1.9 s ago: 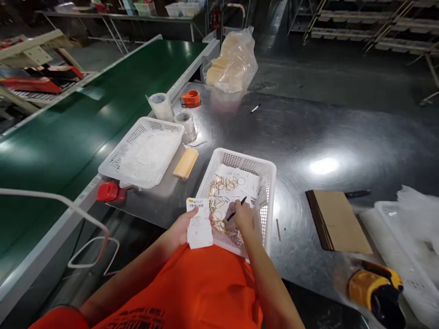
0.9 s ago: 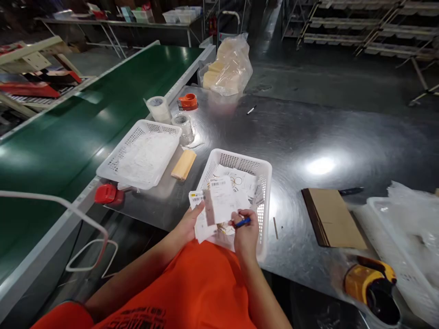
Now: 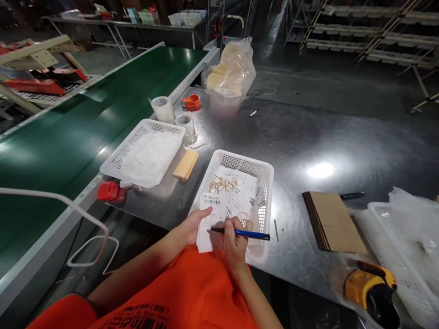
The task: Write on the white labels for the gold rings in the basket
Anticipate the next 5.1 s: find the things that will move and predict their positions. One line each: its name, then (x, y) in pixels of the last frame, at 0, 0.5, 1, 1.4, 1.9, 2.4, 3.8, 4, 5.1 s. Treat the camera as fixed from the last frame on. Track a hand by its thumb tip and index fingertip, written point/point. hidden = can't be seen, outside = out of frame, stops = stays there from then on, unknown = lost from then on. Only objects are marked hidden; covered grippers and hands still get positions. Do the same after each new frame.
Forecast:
blue pen: (241, 233) (234, 234) (233, 233) (233, 232) (232, 232) (230, 234) (238, 222) (229, 222) (235, 235)
white barcode label: hidden hidden hidden hidden hidden hidden (216, 215) (209, 219) (208, 223)
right hand: (225, 219)/(221, 231) (218, 221)/(221, 238) (219, 220)/(225, 239) (219, 220)/(225, 239) (218, 221)/(225, 238) (218, 223)/(222, 239) (226, 212)/(234, 215) (220, 216)/(225, 219) (216, 222)/(224, 239)

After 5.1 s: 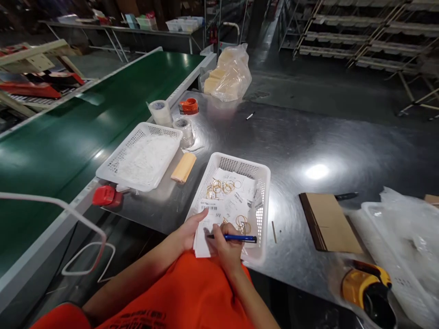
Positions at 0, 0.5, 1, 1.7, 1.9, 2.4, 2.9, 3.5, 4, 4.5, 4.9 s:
blue pen: (233, 238) (229, 236) (230, 235) (230, 234) (229, 235) (247, 240) (241, 205) (260, 201) (225, 215) (242, 223) (233, 240)
stack of white labels: (205, 228) (205, 230) (205, 230) (205, 230) (205, 230) (203, 228) (196, 226) (197, 219) (207, 234) (208, 233) (206, 227)
white barcode label: (206, 227) (205, 228) (205, 228) (206, 228) (206, 228) (203, 227) (196, 225) (197, 219) hidden hidden hidden
white barcode label: hidden hidden hidden hidden hidden hidden hidden (231, 206) (208, 232) (209, 232) (207, 226)
left hand: (211, 210)/(224, 218) (210, 211)/(223, 221) (210, 211)/(223, 221) (209, 213)/(223, 223) (209, 213)/(223, 223) (204, 210)/(217, 219) (195, 209)/(207, 215) (198, 201)/(209, 208) (204, 202)/(224, 219) (209, 206)/(225, 222) (206, 205)/(222, 214)
right hand: (215, 225)/(222, 242) (215, 224)/(222, 242) (216, 224)/(223, 241) (216, 223)/(222, 240) (216, 224)/(223, 240) (232, 220)/(231, 226) (243, 205)/(239, 200) (251, 195)/(257, 198) (225, 212)/(221, 214) (236, 209)/(232, 202) (211, 231)/(218, 246)

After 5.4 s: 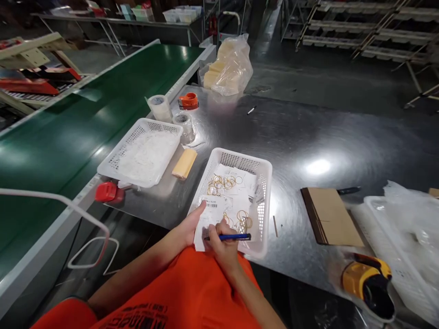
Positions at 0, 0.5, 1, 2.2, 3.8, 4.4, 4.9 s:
blue pen: (228, 238) (227, 236) (227, 234) (248, 233) (246, 211) (231, 220) (252, 230)
white barcode label: hidden hidden hidden hidden (227, 213) (210, 226) (209, 224)
left hand: (208, 202)/(225, 212) (207, 202)/(224, 212) (207, 202)/(224, 211) (202, 199)/(217, 209) (204, 199)/(216, 205) (215, 206)/(228, 217) (211, 204)/(224, 219)
right hand: (212, 225)/(219, 243) (211, 226)/(219, 243) (210, 226)/(220, 242) (234, 215)/(230, 216) (238, 201)/(243, 203) (224, 213)/(230, 217) (242, 218)/(226, 218)

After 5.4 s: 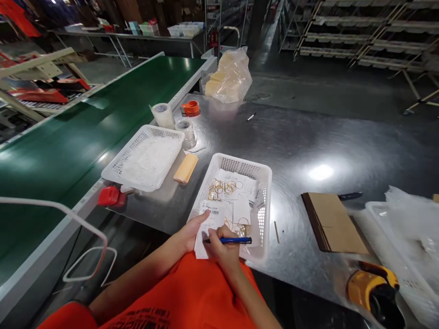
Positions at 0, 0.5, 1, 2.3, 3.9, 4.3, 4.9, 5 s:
blue pen: (229, 240) (230, 240) (231, 238) (233, 243) (243, 228) (245, 225) (237, 217) (237, 218)
stack of white labels: (207, 229) (207, 229) (207, 230) (206, 230) hidden (204, 221) (210, 232) (212, 233)
white barcode label: hidden hidden hidden hidden (222, 218) (225, 224) (211, 228) (213, 230)
right hand: (211, 228)/(220, 245) (214, 226)/(221, 244) (215, 226)/(222, 243) (219, 228)/(223, 246) (234, 215)/(241, 219) (242, 214)/(237, 216) (231, 210)/(237, 209) (229, 211)/(236, 211)

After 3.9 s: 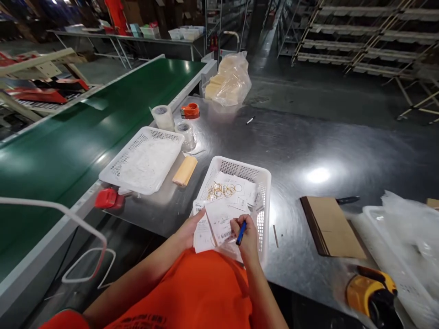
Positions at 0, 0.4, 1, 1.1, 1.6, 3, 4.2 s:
blue pen: (242, 232) (245, 230) (237, 221) (236, 222) (234, 220) (234, 247) (231, 245)
stack of white labels: hidden (203, 224) (209, 236) (211, 237) (211, 241) (208, 234) (208, 233)
white barcode label: (222, 221) (225, 228) (210, 232) (212, 234) (212, 238) (209, 233) (208, 232)
right hand: (233, 219)/(240, 223) (242, 218)/(237, 220) (231, 214)/(237, 212) (229, 215)/(236, 215) (228, 214)/(233, 215) (216, 232)/(221, 250) (217, 232)/(224, 250)

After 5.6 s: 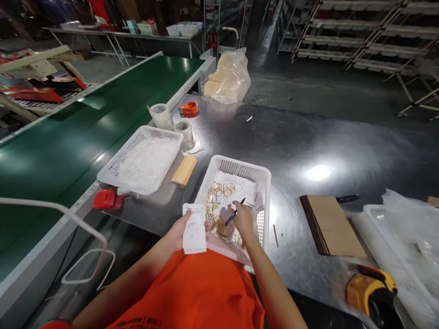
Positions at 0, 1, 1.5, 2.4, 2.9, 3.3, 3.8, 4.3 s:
blue pen: (235, 213) (233, 209) (228, 225) (245, 251) (233, 244) stops
stack of white labels: (194, 228) (192, 229) (203, 226) (206, 227) (207, 232) stops
white barcode label: (194, 228) (192, 229) (203, 226) hidden hidden hidden hidden hidden
white barcode label: hidden hidden (222, 214) (206, 225) (207, 230) stops
left hand: (193, 210)/(205, 217) (192, 210)/(203, 218) (205, 208)/(214, 215) (204, 207)/(217, 217) (209, 212)/(225, 220) stops
right hand: (236, 208)/(233, 204) (239, 205)/(233, 203) (225, 218)/(223, 216) (229, 226)/(220, 216) (214, 229)/(223, 247) stops

